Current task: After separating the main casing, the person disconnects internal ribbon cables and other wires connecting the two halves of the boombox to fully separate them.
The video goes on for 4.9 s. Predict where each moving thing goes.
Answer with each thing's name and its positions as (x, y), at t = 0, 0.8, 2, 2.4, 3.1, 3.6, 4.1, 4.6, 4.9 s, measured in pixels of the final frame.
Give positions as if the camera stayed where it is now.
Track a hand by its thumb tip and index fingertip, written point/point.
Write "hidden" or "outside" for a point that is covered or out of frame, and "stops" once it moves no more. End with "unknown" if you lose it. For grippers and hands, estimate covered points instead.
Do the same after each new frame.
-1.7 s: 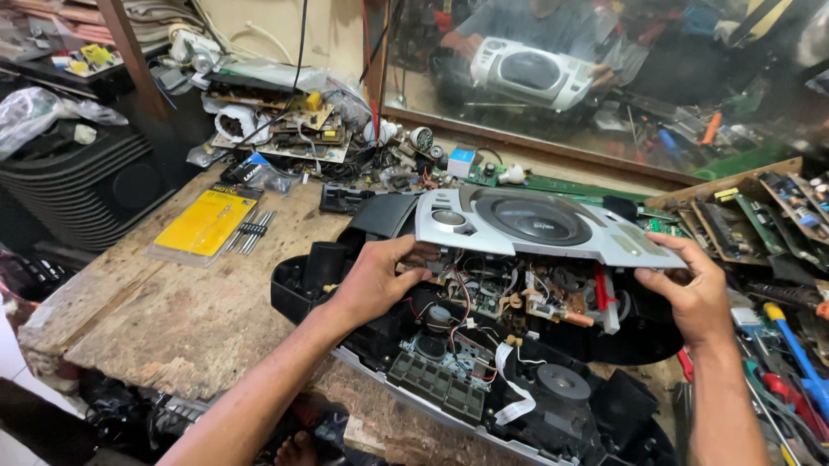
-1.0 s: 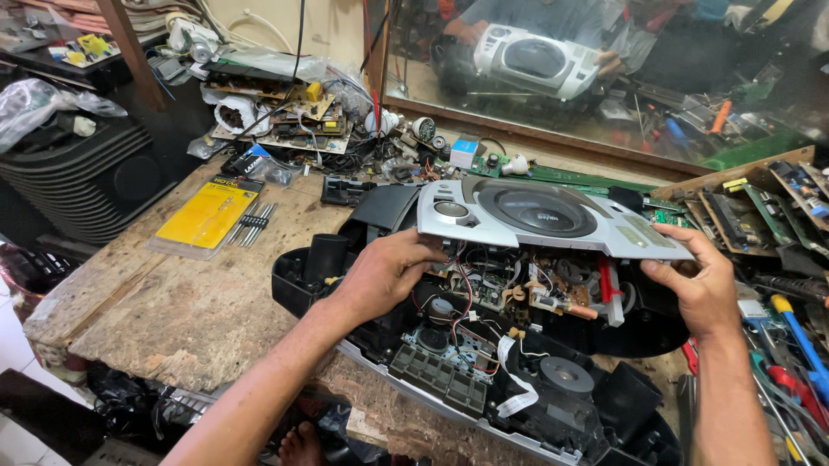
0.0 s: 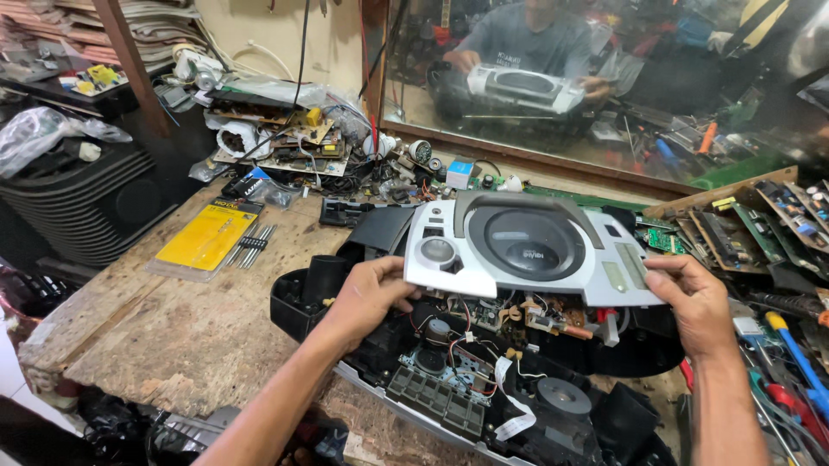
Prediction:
small grey plastic button piece: hidden hidden (415, 282) (413, 281) hidden hidden hidden (388, 231) hidden
left hand: (414, 287)/(424, 270) (413, 292)/(431, 272) (421, 298)/(421, 272) (421, 295)/(418, 271) (384, 270)/(407, 262) (422, 247)/(421, 274) (408, 214)/(408, 235) (381, 223)/(387, 225) (389, 254)/(398, 245)
right hand: (650, 277)/(649, 265) (652, 284)/(662, 273) (660, 269)/(660, 260) (659, 273)/(662, 262) (659, 272)/(662, 260) (665, 269)/(667, 263) (664, 287)/(655, 255) (649, 312)/(653, 272) (634, 317)/(647, 276)

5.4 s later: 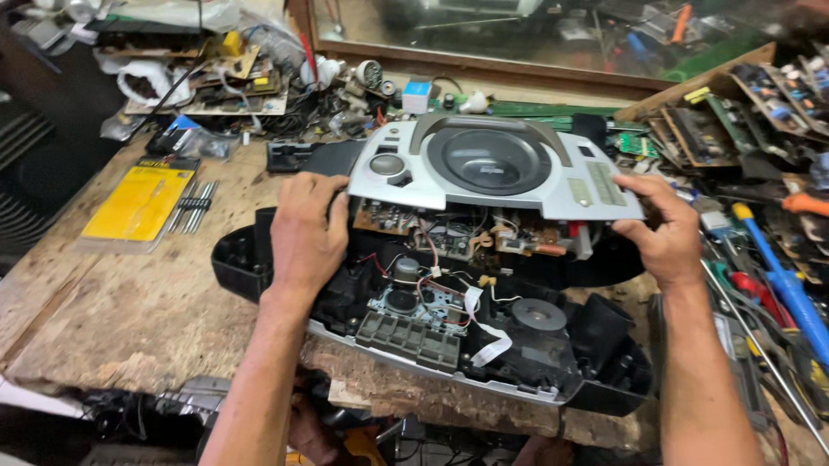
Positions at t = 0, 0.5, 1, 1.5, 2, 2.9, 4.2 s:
small grey plastic button piece: hidden hidden hidden hidden (209, 166) (229, 225) (218, 230)
left hand: (341, 196)/(346, 184) (343, 199)/(347, 188) (345, 200)/(349, 188) (353, 207)/(350, 194) (199, 158)/(204, 166) (213, 217)/(214, 202) (360, 188)/(360, 170)
right hand: (617, 224)/(618, 180) (626, 214)/(622, 175) (627, 209)/(624, 173) (628, 206)/(624, 170) (631, 200)/(627, 168) (627, 205)/(626, 171) (635, 196)/(633, 172)

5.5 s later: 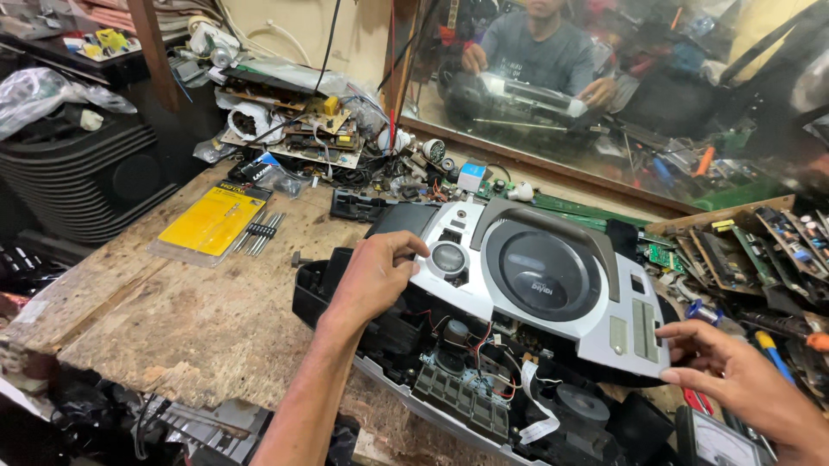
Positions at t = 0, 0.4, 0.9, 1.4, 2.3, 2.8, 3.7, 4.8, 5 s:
silver boombox top panel with CD lid: (540, 276) (548, 259) (544, 263) (540, 270) (552, 243) (550, 246) (554, 244) (555, 255) (552, 253)
small grey plastic button piece: (298, 259) (298, 259) (298, 259) (298, 259) (298, 259) (298, 259) hidden (363, 218) (364, 221)
left hand: (411, 268)/(430, 259) (420, 231)/(429, 227) (419, 241)/(429, 230) (413, 264)/(429, 259) (436, 236)/(449, 228) (439, 240)/(449, 230) (316, 266)/(306, 249) (376, 233)/(373, 200) (376, 233)/(373, 211)
right hand: (663, 370)/(654, 338) (698, 343)/(683, 304) (685, 347)/(678, 312) (668, 358)/(658, 326) (662, 308)/(670, 275) (630, 303)/(655, 274) (619, 305)/(635, 277) (609, 319)/(633, 294) (608, 317)/(632, 292)

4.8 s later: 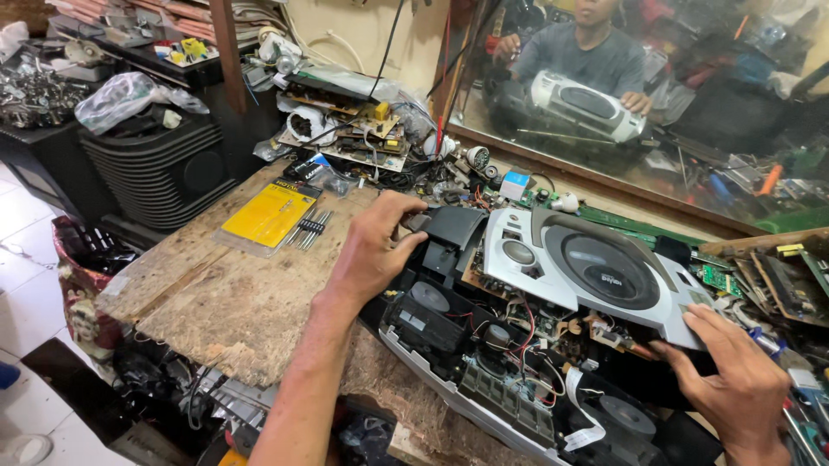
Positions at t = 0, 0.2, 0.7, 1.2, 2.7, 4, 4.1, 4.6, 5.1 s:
small grey plastic button piece: (416, 221) (418, 224) (421, 222) (444, 240) hidden hidden hidden hidden hidden
left hand: (425, 237)/(425, 204) (425, 236)/(424, 215) (418, 233)/(438, 215) (440, 253)/(464, 234) (460, 248)/(473, 226) (481, 238)/(488, 232) (482, 239)/(490, 235) (476, 241)/(490, 223) (460, 237)/(487, 217)
right hand: (658, 339)/(687, 315) (658, 337)/(686, 313) (654, 343)/(686, 317) (648, 354)/(682, 326) (588, 272)/(582, 253) (583, 274)/(589, 255) (583, 274)/(588, 255) (578, 279)/(584, 259) (578, 290)/(581, 266)

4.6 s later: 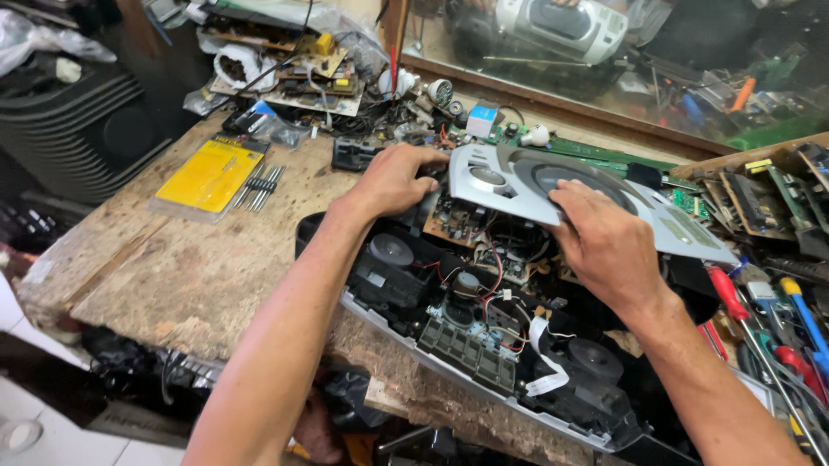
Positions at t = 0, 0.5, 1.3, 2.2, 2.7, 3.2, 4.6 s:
silver boombox top panel with CD lid: (580, 198) (571, 203) (564, 205) (569, 207) stops
left hand: (437, 183)/(452, 162) (419, 180)/(447, 155) (443, 182)/(454, 158) (439, 180)/(456, 178) (445, 163)/(442, 179) (447, 175)/(446, 175) (441, 184)/(442, 161)
right hand: (545, 215)/(551, 193) (546, 227)/(548, 201) (552, 229)/(545, 198) (554, 227)/(546, 198) (537, 238)/(546, 201) (530, 254)/(537, 202) (665, 288)/(694, 241)

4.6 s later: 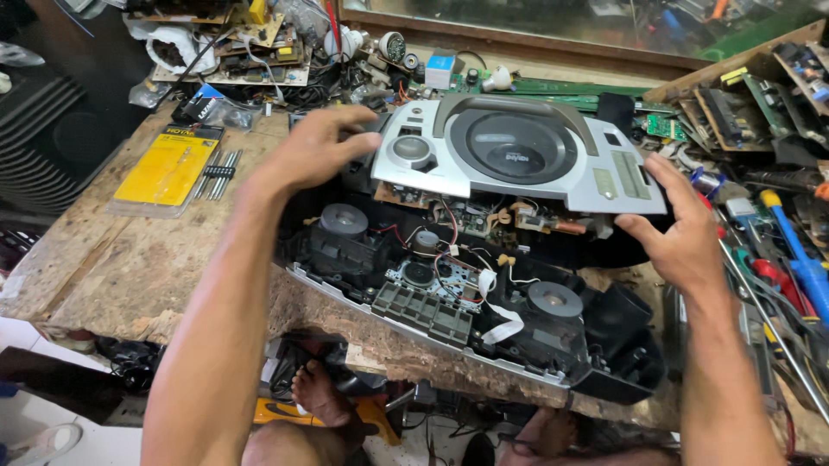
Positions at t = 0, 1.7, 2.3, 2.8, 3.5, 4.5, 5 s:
boombox front half with speakers and cassette deck: (438, 285) (426, 327) (425, 323) (424, 325) (422, 333) stops
left hand: (377, 142)/(380, 118) (196, 244)/(233, 239) (193, 249)/(233, 240) (192, 253)/(232, 244) (189, 254)/(228, 241) stops

